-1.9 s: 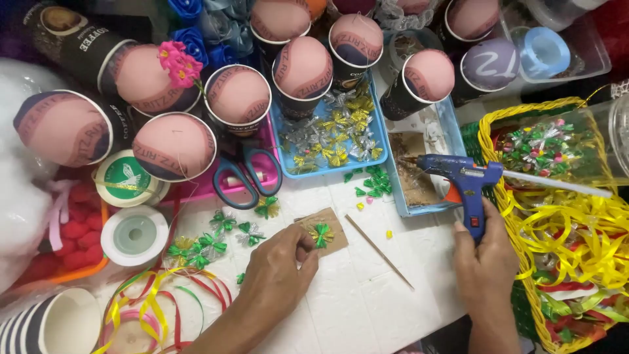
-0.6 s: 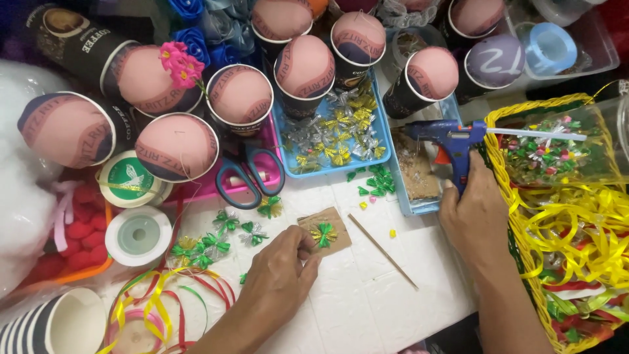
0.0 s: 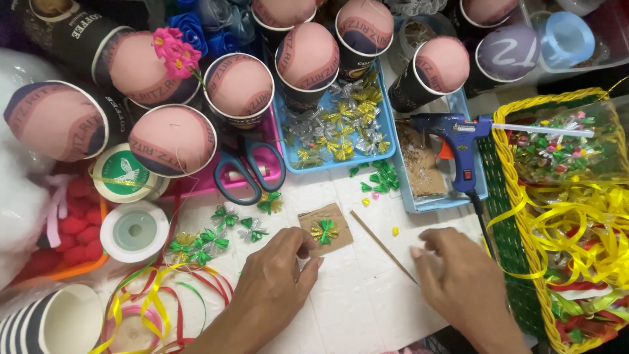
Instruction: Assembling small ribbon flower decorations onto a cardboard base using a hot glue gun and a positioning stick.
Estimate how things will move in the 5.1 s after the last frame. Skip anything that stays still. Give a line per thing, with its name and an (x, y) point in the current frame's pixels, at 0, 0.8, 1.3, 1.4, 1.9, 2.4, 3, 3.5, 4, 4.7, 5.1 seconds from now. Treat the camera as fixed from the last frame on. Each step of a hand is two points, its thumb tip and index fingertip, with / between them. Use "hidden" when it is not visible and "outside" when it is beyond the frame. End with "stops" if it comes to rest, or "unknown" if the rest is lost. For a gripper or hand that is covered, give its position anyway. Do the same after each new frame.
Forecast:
blue hot glue gun: (456, 138) (460, 132) (484, 132) (500, 133) (476, 136) (479, 134) (470, 145) (455, 146) stops
thin wooden stick: (383, 247) (383, 247) (383, 247) (383, 247) (383, 247) (383, 247) (383, 247) (383, 247) (407, 207) (365, 193) (386, 181)
green and gold ribbon flower: (324, 231) (324, 231) (324, 231) (324, 231) (324, 231) (324, 231) (324, 231) (324, 231) (324, 222) (322, 214) (324, 220)
glue-stained cardboard scrap: (423, 164) (423, 164) (427, 153) (433, 147) (426, 159) (418, 146) (420, 145) (420, 163) stops
left hand: (315, 262)/(311, 252) (312, 260)/(311, 251) (321, 255)/(317, 246) (321, 256)/(317, 245) (365, 242)/(360, 252) (446, 200)/(441, 193) (442, 203)/(440, 198) (320, 222)/(321, 200) (307, 237)/(308, 220) (317, 228)/(309, 226) (311, 218)/(307, 232)
right hand: (417, 252)/(424, 244) (461, 165)/(494, 126) (482, 172)/(514, 138) (495, 175)/(530, 141) (476, 174)/(500, 142) (478, 174)/(504, 140) (473, 181)/(489, 149) (415, 235)/(416, 228) (410, 216)/(409, 213) (360, 198)/(349, 198) (378, 187)/(370, 186)

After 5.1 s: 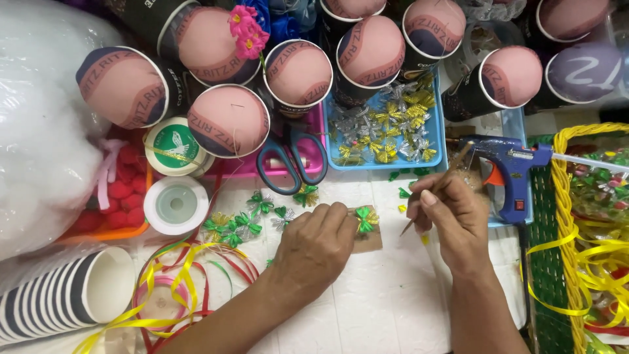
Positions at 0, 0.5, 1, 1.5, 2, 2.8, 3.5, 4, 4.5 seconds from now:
thin wooden stick: (436, 189) (439, 205) (415, 210) (411, 212) (412, 206) (411, 206) (425, 206) (415, 205) (418, 212)
green and gold ribbon flower: (365, 219) (356, 226) stops
left hand: (351, 215)/(344, 229) (332, 220)/(334, 236) (328, 225)/(333, 235) (329, 225)/(335, 230) (343, 227)/(345, 224) (350, 237)/(349, 220) stops
right hand: (425, 194)/(416, 191) (433, 202)/(418, 209) (405, 209)/(393, 217) (399, 212)/(388, 218) (400, 206)/(386, 214) (398, 205)/(381, 217) (418, 203)/(406, 210) (405, 204)/(389, 208) (408, 211)/(397, 217)

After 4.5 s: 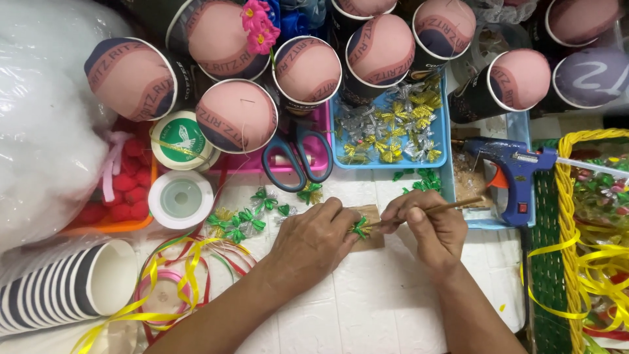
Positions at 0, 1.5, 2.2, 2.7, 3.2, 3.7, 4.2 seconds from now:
thin wooden stick: (424, 212) (418, 205) (416, 213) (442, 212) (418, 207) stops
right hand: (413, 211)/(402, 217) (407, 204)/(390, 210) (405, 211)/(395, 219) (435, 209)/(423, 214) (408, 206)/(398, 217) stops

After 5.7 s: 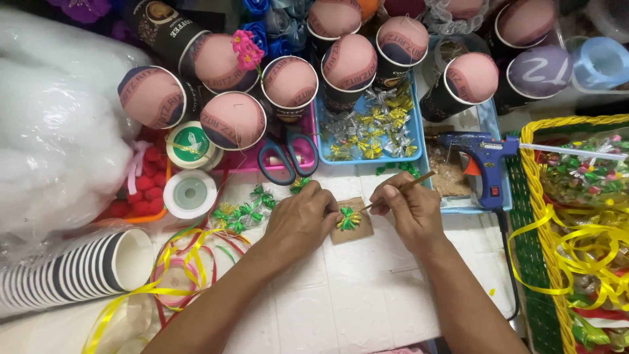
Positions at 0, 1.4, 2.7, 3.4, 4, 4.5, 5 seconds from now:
thin wooden stick: (398, 191) (396, 187) (446, 204) (501, 246) (504, 255) (441, 201) (373, 181)
green and gold ribbon flower: (348, 218) (295, 211) stops
left hand: (334, 215)/(331, 209) (282, 212)/(281, 214) (382, 238)/(369, 247) (424, 287)/(394, 294) (423, 295)/(392, 313) unknown
right hand: (387, 186)/(374, 198) (391, 180)/(377, 196) (449, 197)/(430, 210) (516, 231)/(486, 249) (521, 235)/(493, 255) (431, 190)/(419, 203) (375, 188)/(379, 176)

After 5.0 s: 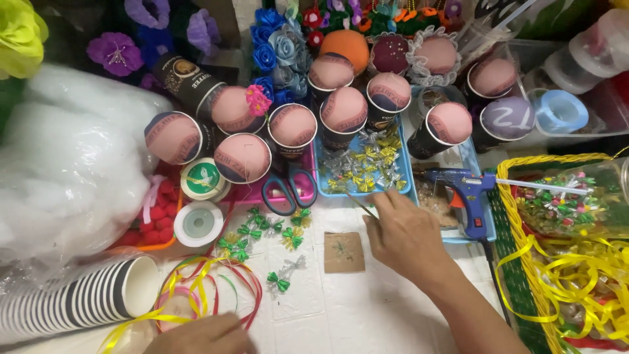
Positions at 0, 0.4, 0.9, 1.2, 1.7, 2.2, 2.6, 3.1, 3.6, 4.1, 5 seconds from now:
thin wooden stick: (368, 210) (347, 214) (359, 230) (359, 232) (371, 241) stops
left hand: (249, 352)/outside (314, 253)/(309, 240) (338, 205)/(323, 210) (328, 207)/(328, 208) (282, 187)/(278, 189) (273, 202)/(277, 196) (283, 198)/(274, 195) (295, 192)/(281, 192) (294, 195)/(288, 177) (316, 192)/(310, 180) (331, 196)/(325, 183)
right hand: (370, 217)/(374, 206) (356, 213)/(364, 208) (375, 236)/(376, 239) (372, 234)/(377, 237) (379, 214)/(378, 212) (327, 171)/(327, 167) (324, 161)/(328, 159) (345, 142)/(337, 142) (345, 164)/(347, 163) (339, 162)/(338, 161) (391, 153)/(381, 145)

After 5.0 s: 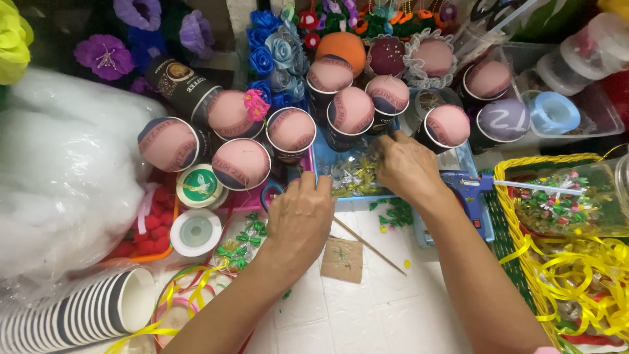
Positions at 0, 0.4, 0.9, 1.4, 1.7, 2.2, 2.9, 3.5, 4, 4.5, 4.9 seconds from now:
silver ribbon bow: hidden (374, 158) (381, 160) (369, 150) (362, 153) (377, 161) (398, 171) (339, 236) (331, 243) stops
left hand: (329, 203)/(322, 190) (332, 197)/(327, 185) (351, 173)/(354, 144) (355, 160)/(355, 160) (349, 165)/(349, 160) (338, 169)/(353, 146) (341, 171)/(364, 146) (335, 248)/(343, 225) (330, 251)/(336, 229) (330, 249)/(329, 229) (326, 245)/(323, 229)
right hand: (388, 158)/(378, 150) (382, 160)/(380, 158) (379, 167)/(372, 160) (378, 162)/(371, 151) (380, 142)/(371, 143) (385, 164)/(382, 161) (403, 174)/(395, 174) (348, 232)/(348, 240) (348, 235)/(338, 240) (340, 237)/(340, 244) (339, 234)/(338, 231)

